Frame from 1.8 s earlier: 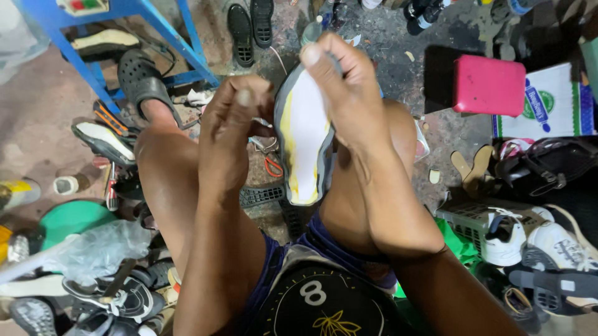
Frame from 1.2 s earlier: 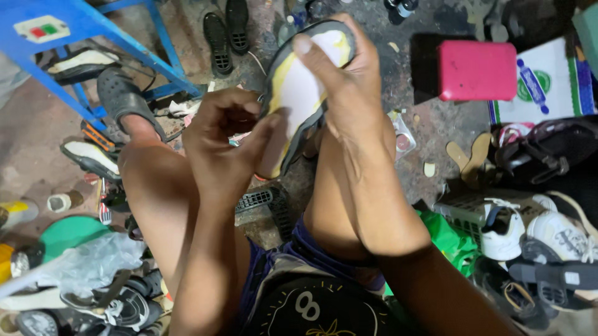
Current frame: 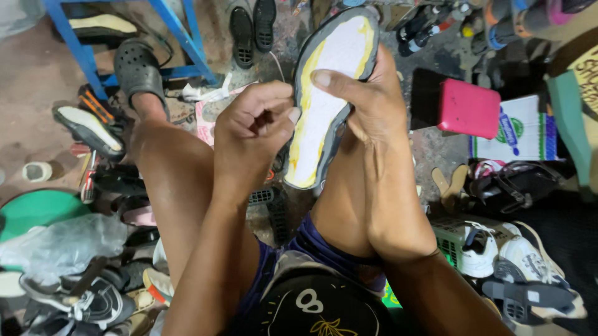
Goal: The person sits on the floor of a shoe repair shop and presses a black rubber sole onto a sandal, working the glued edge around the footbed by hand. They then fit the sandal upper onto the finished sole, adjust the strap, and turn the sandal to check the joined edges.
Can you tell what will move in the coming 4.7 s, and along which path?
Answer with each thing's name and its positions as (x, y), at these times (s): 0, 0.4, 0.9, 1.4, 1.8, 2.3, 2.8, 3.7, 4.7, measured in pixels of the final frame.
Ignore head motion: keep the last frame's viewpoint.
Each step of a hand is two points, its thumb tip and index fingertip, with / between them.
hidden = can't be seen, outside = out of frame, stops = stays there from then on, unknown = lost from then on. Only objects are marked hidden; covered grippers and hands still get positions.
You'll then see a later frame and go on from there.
black perforated sandal with white underside: (327, 98) (318, 87) (323, 81) (315, 85) (320, 83) (330, 74) (328, 74) (257, 86) (253, 131)
left hand: (295, 119)/(288, 97) (288, 110)/(270, 77) (294, 113)/(278, 84) (286, 102)/(268, 72) (280, 116)/(277, 84) (266, 93)/(268, 92) (292, 117)/(284, 103) (239, 99)/(214, 69) (247, 96)/(214, 66)
right hand: (320, 80)/(329, 42) (314, 69)/(323, 36) (310, 68)/(322, 37) (299, 78)/(308, 46) (312, 61)/(320, 26) (331, 43)/(339, 18) (329, 41)/(337, 22) (286, 102)/(301, 64) (277, 87)/(265, 96)

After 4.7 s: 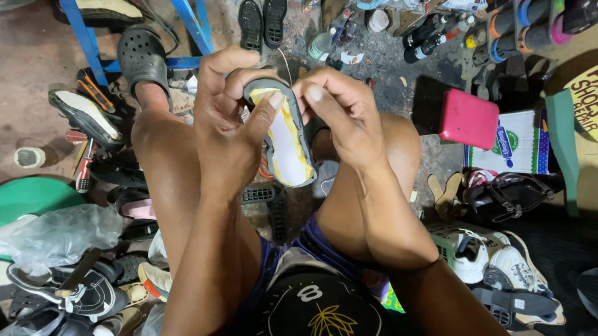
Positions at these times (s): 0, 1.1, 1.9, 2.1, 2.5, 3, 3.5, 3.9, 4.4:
black perforated sandal with white underside: (283, 135) (293, 140) (296, 142) (302, 140) (300, 140) (268, 73) (336, 51) (268, 95) (286, 133)
left hand: (281, 100)/(250, 67) (292, 107)/(263, 68) (288, 101)/(267, 66) (270, 94)/(259, 60) (280, 102)/(263, 70) (267, 99)/(257, 82) (321, 169)/(320, 160) (225, 112)/(233, 72) (274, 124)/(281, 108)
right hand: (311, 92)/(297, 100) (299, 115)/(303, 106) (300, 102)/(306, 105) (309, 92)/(314, 97) (308, 97)/(315, 102) (342, 60)/(329, 82) (340, 102)/(335, 71) (302, 153)/(287, 130) (301, 126)/(321, 130)

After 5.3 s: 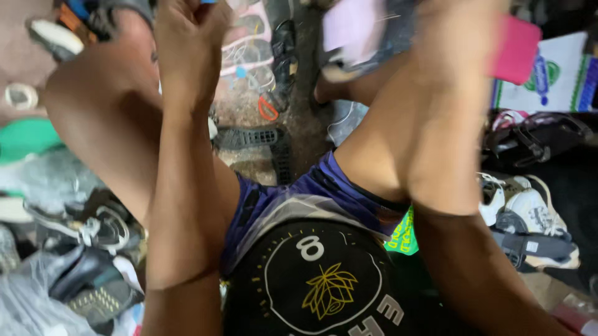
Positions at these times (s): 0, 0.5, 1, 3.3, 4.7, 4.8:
black perforated sandal with white underside: hidden hidden (453, 34) hidden outside outside
black rubber sole with grid pattern: (282, 161) (282, 161) (282, 161) (282, 161) (282, 161) (296, 157)
black rubber sole with grid pattern: (247, 138) (247, 138) (247, 138) (243, 78) (245, 106) (245, 106)
left hand: outside/(220, 7) outside/(272, 6) (263, 97)/(255, 104) (256, 79)/(251, 88) (300, 122)/(287, 116) (307, 122)/(292, 112)

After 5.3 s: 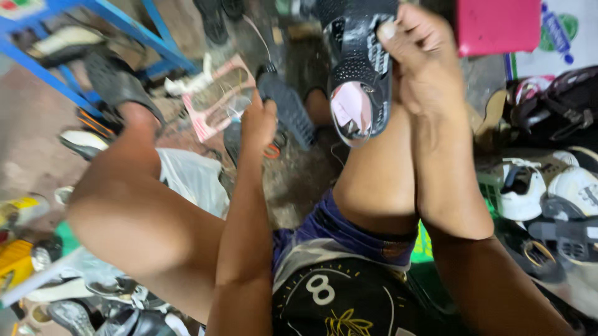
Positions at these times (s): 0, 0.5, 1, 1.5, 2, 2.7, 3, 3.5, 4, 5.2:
black perforated sandal with white underside: (360, 61) (247, 81) (205, 118) (195, 119) (184, 118) (202, 116) (197, 128) (207, 124) (242, 108) (249, 105)
black rubber sole with grid pattern: (285, 107) (111, 95) (71, 118) (93, 144) (123, 140) (175, 124) (168, 137) (178, 131) (179, 138) (209, 131)
left hand: (276, 86)/(265, 76) (27, 26)/outside (18, 70)/outside (39, 85)/(153, 8) (51, 84)/(157, 10) (95, 69)/(181, 16) (77, 89)/(194, 37) (88, 86)/(196, 36) (154, 57)/(208, 12) (185, 59)/(221, 38)
right hand: (379, 28)/(376, 29) (283, 59)/(251, 43) (235, 98)/(229, 99) (224, 101)/(219, 101) (216, 100)/(223, 89) (224, 90)/(229, 68) (220, 104)/(223, 86) (233, 93)/(237, 82) (253, 75)/(241, 54) (235, 110)/(207, 48)

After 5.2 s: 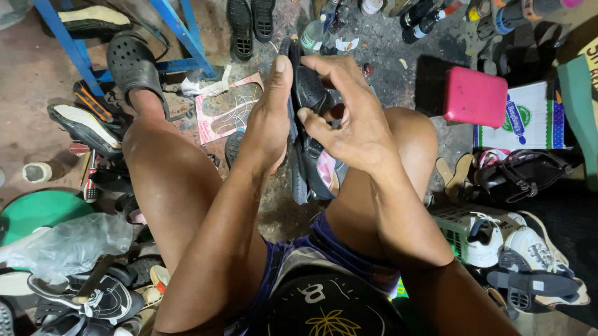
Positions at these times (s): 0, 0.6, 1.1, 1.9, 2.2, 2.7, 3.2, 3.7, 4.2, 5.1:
black perforated sandal with white underside: (316, 117) (310, 104) (307, 112) (306, 124) (314, 135) (323, 140) (322, 140) (325, 140) (329, 140) (317, 132)
black rubber sole with grid pattern: (294, 131) (292, 119) (291, 113) (296, 125) (316, 137) (325, 142) (323, 142) (326, 143) (325, 142) (319, 135)
left hand: (276, 65)/(292, 55) (283, 74)/(297, 44) (255, 90)/(314, 39) (258, 77)/(315, 51) (266, 73)/(338, 64) (286, 76)/(344, 71) (286, 75)/(347, 70) (293, 78)/(349, 70) (310, 82)/(349, 69) (289, 50)/(330, 44)
right hand: (307, 118)/(308, 61) (303, 126)/(312, 62) (301, 138)/(315, 72) (318, 133)/(329, 78) (358, 91)/(359, 79) (357, 98)/(356, 93) (360, 97)/(351, 94) (360, 94)/(355, 97) (350, 86)/(358, 95) (363, 76)/(354, 73)

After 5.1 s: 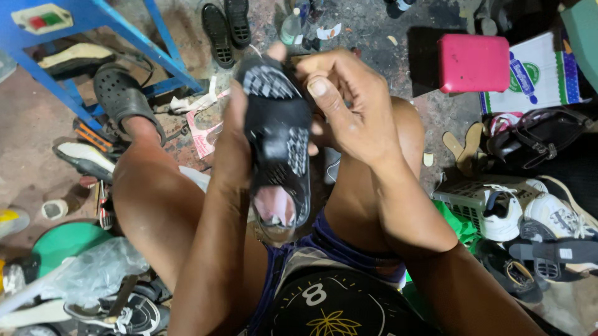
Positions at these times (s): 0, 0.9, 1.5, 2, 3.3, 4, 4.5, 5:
black perforated sandal with white underside: (278, 145) (229, 124) (218, 102) (220, 107) (193, 131) (191, 135) (202, 143) (204, 144)
black rubber sole with grid pattern: (280, 147) (230, 128) (213, 121) (213, 125) (188, 135) (185, 139) (196, 140) (200, 141)
left hand: (226, 74)/(278, 53) (124, 94)/(186, 38) (138, 85)/(164, 30) (135, 89)/(176, 39) (81, 127)/(174, 61) (71, 131)/(164, 60) (97, 128)/(186, 67) (108, 128)/(204, 75)
right hand: (309, 84)/(304, 81) (261, 116)/(274, 119) (239, 147)/(241, 79) (237, 148)/(244, 78) (232, 191)/(224, 97) (224, 206)/(222, 101) (237, 141)/(246, 108) (240, 133)/(243, 114)

